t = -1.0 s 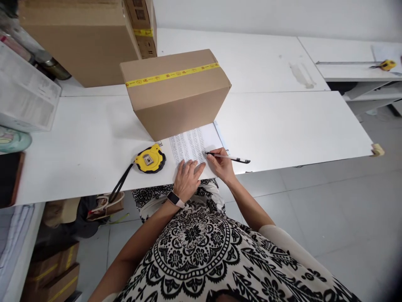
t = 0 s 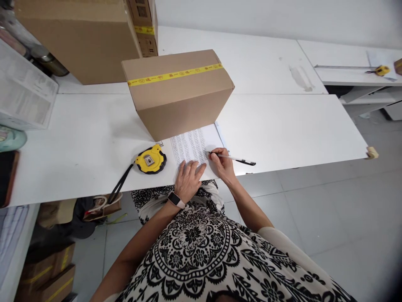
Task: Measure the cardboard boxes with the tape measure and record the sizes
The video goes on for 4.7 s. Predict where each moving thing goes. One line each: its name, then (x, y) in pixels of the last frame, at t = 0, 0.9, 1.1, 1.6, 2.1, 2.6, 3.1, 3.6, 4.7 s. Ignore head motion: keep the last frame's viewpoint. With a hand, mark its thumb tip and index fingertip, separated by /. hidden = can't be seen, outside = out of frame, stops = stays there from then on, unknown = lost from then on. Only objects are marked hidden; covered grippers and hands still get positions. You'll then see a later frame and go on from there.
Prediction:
right hand: (212, 155)/(213, 154) (208, 158)/(214, 163) (208, 158)/(213, 163) (208, 159)/(213, 163) (209, 158)/(214, 161) stops

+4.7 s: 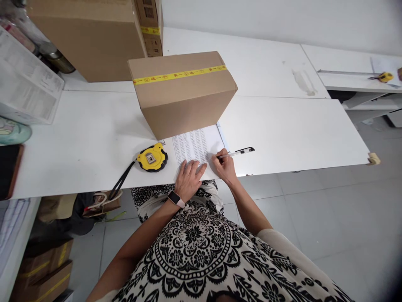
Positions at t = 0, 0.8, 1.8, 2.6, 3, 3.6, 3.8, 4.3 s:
black and clear pen: (234, 154) (231, 156) (232, 156) (232, 156) (232, 155) (240, 153) (238, 152) (217, 157)
left hand: (200, 179)/(206, 164) (200, 179)/(205, 164) (200, 179)/(205, 164) (199, 179)/(205, 164) (200, 179)/(206, 164) (199, 179)/(205, 164) (199, 179)/(206, 164) (167, 166)/(151, 152)
right hand: (213, 157)/(217, 160) (212, 158)/(217, 161) (212, 158)/(217, 161) (213, 157)/(217, 160) (213, 157)/(217, 160) (221, 150)/(215, 155) (218, 151)/(216, 151) (225, 151)/(220, 136)

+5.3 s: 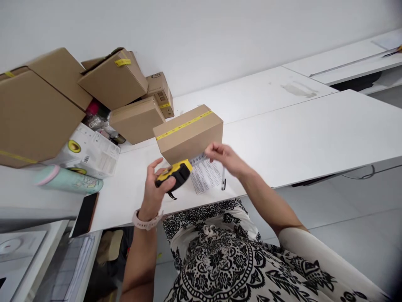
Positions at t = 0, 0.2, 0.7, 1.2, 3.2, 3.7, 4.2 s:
yellow and black tape measure: (174, 175) (141, 158) (162, 172) (153, 157) (131, 166) (132, 166) hidden
small cardboard box with yellow tape stripe: (189, 136) (189, 136) (189, 139) (192, 145) (198, 153) stops
left hand: (173, 177)/(162, 160) (139, 157)/(134, 149) (166, 172)/(162, 165) (153, 150)/(155, 154) (129, 155)/(135, 163) (129, 156)/(136, 164) unknown
right hand: (203, 152)/(208, 156) (232, 99)/(232, 109) (230, 131)/(230, 136) (225, 119)/(229, 127) (217, 127)/(219, 126) stops

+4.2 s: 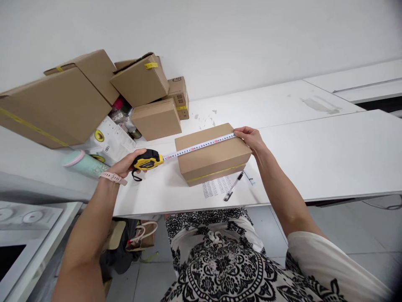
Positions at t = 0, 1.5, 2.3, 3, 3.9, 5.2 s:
yellow and black tape measure: hidden (268, 219) (223, 216) (166, 175) (241, 198) (247, 214)
small cardboard box with yellow tape stripe: (212, 154) (212, 154) (212, 154) (211, 143) (205, 146) (205, 146)
right hand: (233, 133)/(235, 133) (212, 129)/(215, 129) (247, 103)/(238, 110) (240, 131)/(237, 126) (205, 113)/(203, 115) (205, 116)/(207, 117)

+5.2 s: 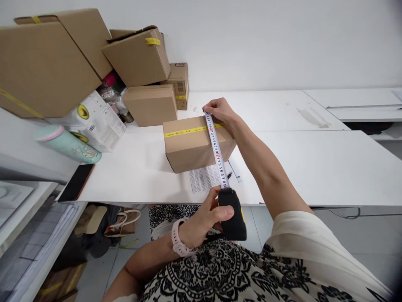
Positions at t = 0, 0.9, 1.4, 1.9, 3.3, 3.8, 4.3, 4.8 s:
black and clear pen: (229, 176) (229, 176) (225, 184) (236, 171) (224, 170) stops
yellow and black tape measure: (232, 214) (186, 129) stops
left hand: (233, 208)/(230, 192) (193, 135)/(186, 118) (211, 182)/(213, 177) (221, 204)/(222, 192) stops
right hand: (204, 109)/(206, 110) (231, 177)/(225, 173) (234, 181)/(231, 187) (227, 181)/(227, 181) (222, 183)/(227, 187) stops

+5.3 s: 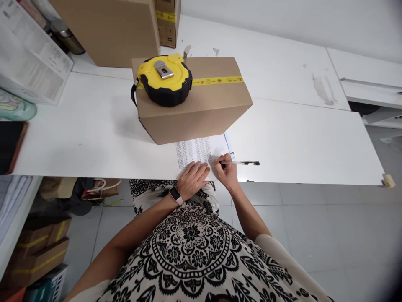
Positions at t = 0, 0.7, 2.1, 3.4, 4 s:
black and clear pen: (237, 163) (236, 162) (238, 161) (238, 161) (229, 156)
left hand: (209, 181)/(209, 169) (208, 181)/(210, 169) (209, 181)/(209, 168) (208, 181)/(210, 169) (169, 126)/(142, 98)
right hand: (214, 160)/(219, 165) (214, 160)/(219, 165) (216, 160)/(220, 164) (218, 158)/(222, 163) (238, 148)/(232, 135)

